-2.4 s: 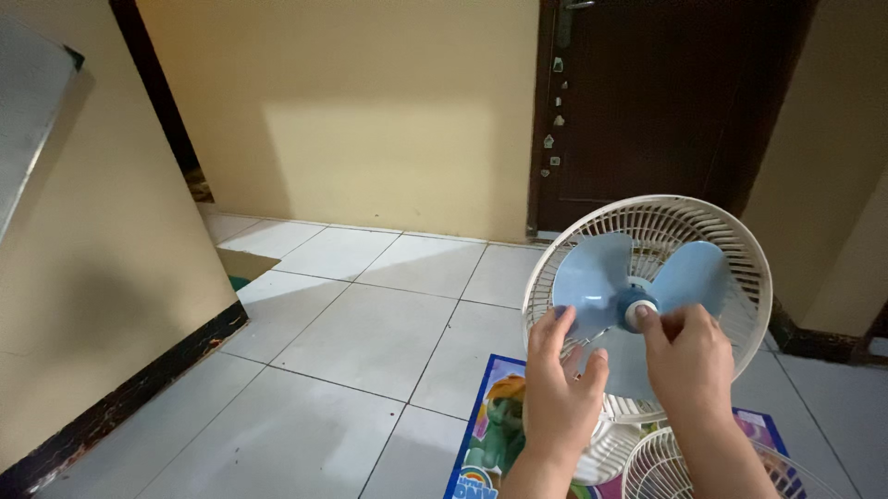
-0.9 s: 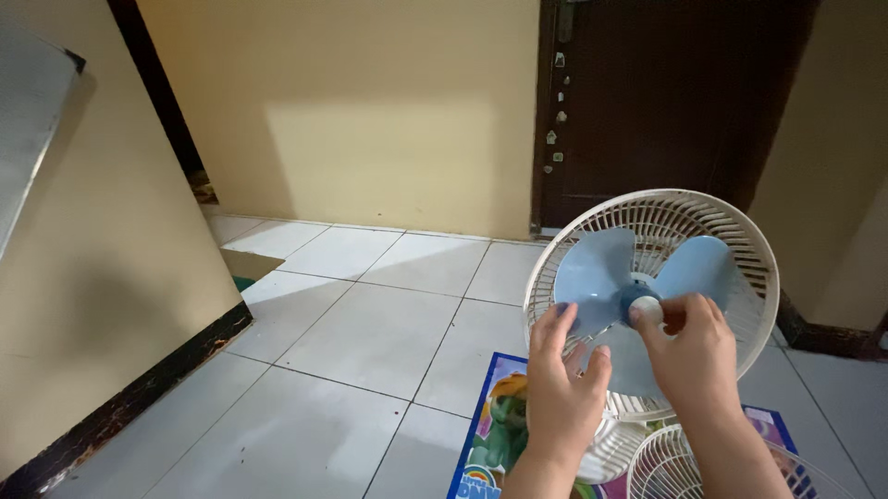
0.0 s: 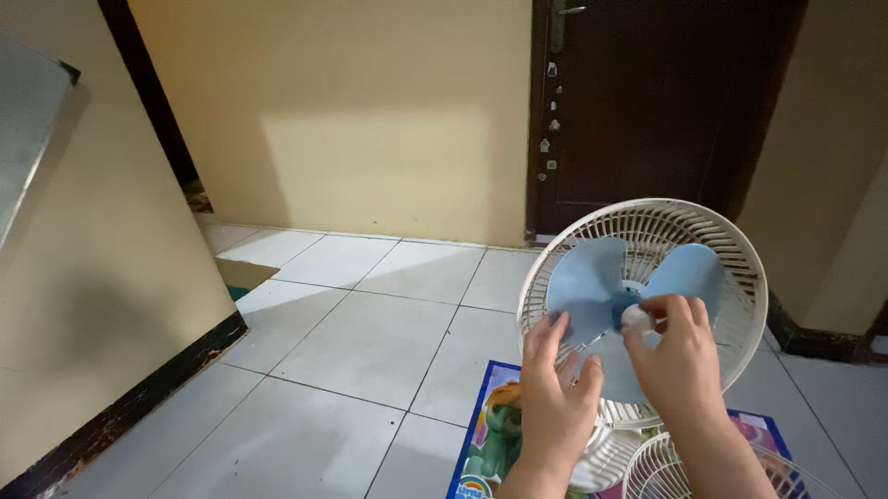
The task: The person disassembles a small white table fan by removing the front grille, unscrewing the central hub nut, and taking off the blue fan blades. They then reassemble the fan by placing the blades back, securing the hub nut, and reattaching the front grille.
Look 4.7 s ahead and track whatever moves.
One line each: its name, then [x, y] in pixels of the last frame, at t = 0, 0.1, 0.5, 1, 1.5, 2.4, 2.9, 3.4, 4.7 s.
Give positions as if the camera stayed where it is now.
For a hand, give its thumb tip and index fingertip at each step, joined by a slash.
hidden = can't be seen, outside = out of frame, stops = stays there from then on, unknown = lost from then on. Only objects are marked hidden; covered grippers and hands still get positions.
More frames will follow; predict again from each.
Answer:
right hand: [629, 328]/[648, 307] [629, 325]/[651, 310] [630, 318]/[655, 321] [632, 315]/[657, 339] [617, 326]/[650, 303] [627, 315]/[653, 323] [634, 312]/[655, 334] [625, 330]/[647, 305] [639, 309]/[669, 330]

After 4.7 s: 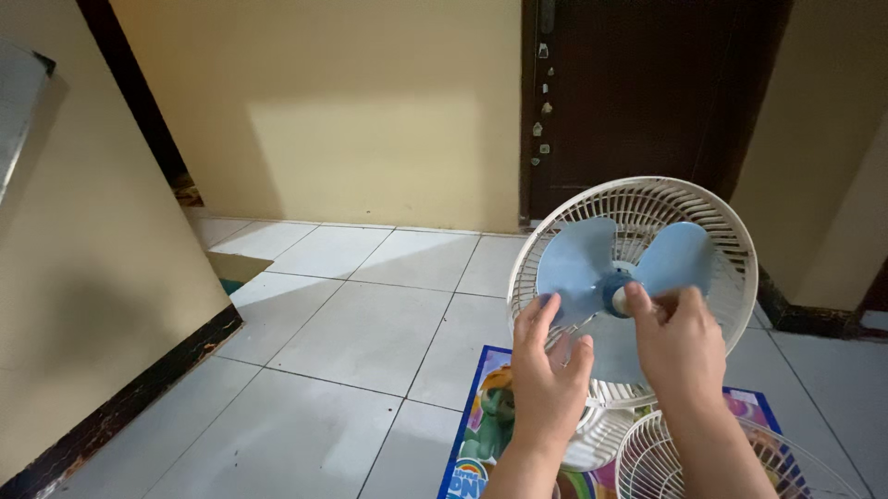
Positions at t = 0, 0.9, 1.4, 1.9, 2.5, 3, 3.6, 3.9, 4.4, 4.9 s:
right hand: [631, 291]/[661, 311] [615, 304]/[651, 301] [621, 296]/[650, 318] [632, 296]/[651, 329] [617, 311]/[641, 286] [617, 299]/[648, 308] [623, 292]/[643, 320] [619, 300]/[648, 325] [616, 312]/[643, 290] [619, 294]/[649, 317]

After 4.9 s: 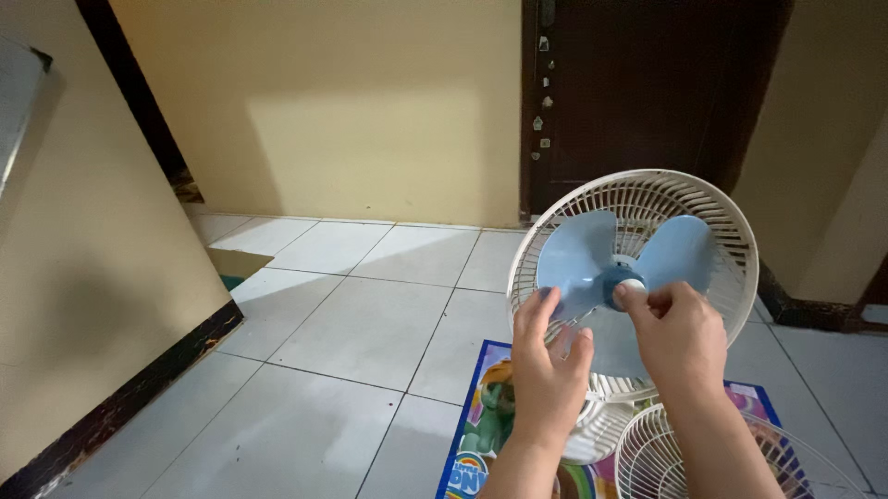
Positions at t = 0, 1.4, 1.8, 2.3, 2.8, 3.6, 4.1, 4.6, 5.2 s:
white plastic hub nut: [630, 292] [629, 293] [629, 292] [630, 293] [630, 293] [630, 292] [627, 294] [629, 292] [652, 392]
right hand: [620, 289]/[650, 312] [614, 299]/[651, 304] [614, 292]/[646, 320] [616, 308]/[646, 284] [612, 299]/[652, 300] [609, 303]/[647, 276] [617, 300]/[641, 279] [620, 290]/[649, 306] [620, 289]/[657, 294]

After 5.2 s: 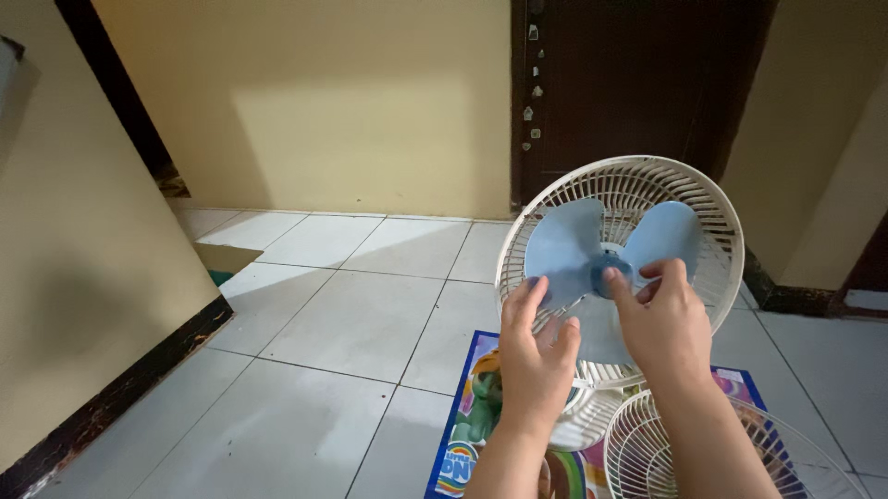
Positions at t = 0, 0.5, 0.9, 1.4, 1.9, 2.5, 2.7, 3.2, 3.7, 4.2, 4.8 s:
white plastic hub nut: [642, 381] [665, 483] [665, 483] [665, 483] [665, 483] [665, 483] [665, 483] [679, 450] [691, 419] [704, 388] [701, 349]
left hand: [574, 320]/[546, 278] [574, 322]/[548, 280] [573, 321]/[548, 279] [574, 320]/[547, 279] [576, 320]/[545, 277] [572, 325]/[544, 282] [574, 324]/[548, 282] [578, 325]/[550, 282] [591, 329]/[557, 285] [604, 337]/[569, 293] [606, 340]/[567, 298]
right hand: [610, 278]/[648, 283] [602, 290]/[631, 280] [603, 291]/[630, 281] [610, 292]/[632, 282] [636, 290]/[649, 283] [672, 391]/[674, 399] [668, 448]/[672, 435] outside/[641, 468] [666, 471]/[664, 446] [681, 402]/[688, 374] [671, 365]/[704, 326]

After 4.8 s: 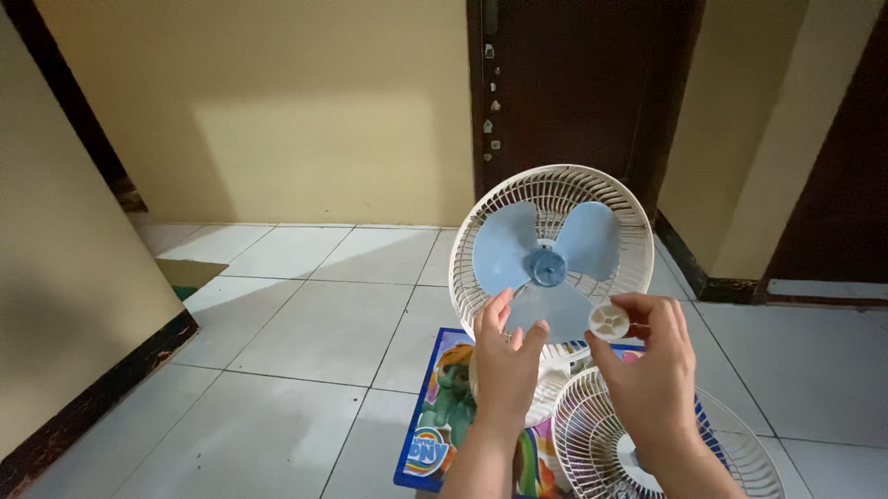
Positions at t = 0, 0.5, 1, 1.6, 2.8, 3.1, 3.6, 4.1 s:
white plastic hub nut: [609, 322] [611, 322] [607, 327] [607, 345] [590, 446] [592, 449] stops
left hand: [541, 323]/[510, 289] [540, 324]/[508, 287] [543, 326]/[508, 292] [584, 347]/[552, 313] [581, 432]/[574, 433] [589, 439]/[581, 443] [594, 397]/[591, 404] [541, 316]/[530, 297]
right hand: [591, 339]/[615, 304] [591, 340]/[618, 305] [590, 344]/[618, 311] [594, 357]/[617, 330] [597, 463]/[592, 434] [595, 469]/[585, 440] [597, 432]/[597, 423] [609, 332]/[619, 319]

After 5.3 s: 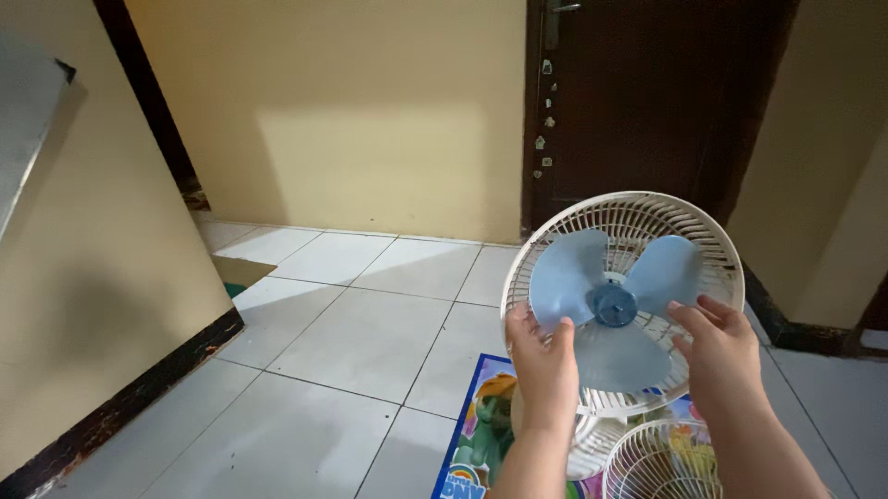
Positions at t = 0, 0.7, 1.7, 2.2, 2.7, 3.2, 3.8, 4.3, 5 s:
left hand: [565, 318]/[531, 297] [560, 309]/[549, 291] [555, 312]/[554, 310] [550, 305]/[556, 299] [547, 309]/[550, 296] [576, 311]/[581, 298] [582, 304]/[586, 293] [577, 305]/[577, 301] [573, 307]/[581, 300]
right hand: [675, 308]/[701, 304] [690, 295]/[715, 287] [693, 306]/[706, 302] [697, 299]/[696, 299] [699, 301]/[694, 302] [677, 322]/[682, 319] [670, 318]/[672, 319] [676, 324]/[668, 320] [678, 323]/[657, 320]

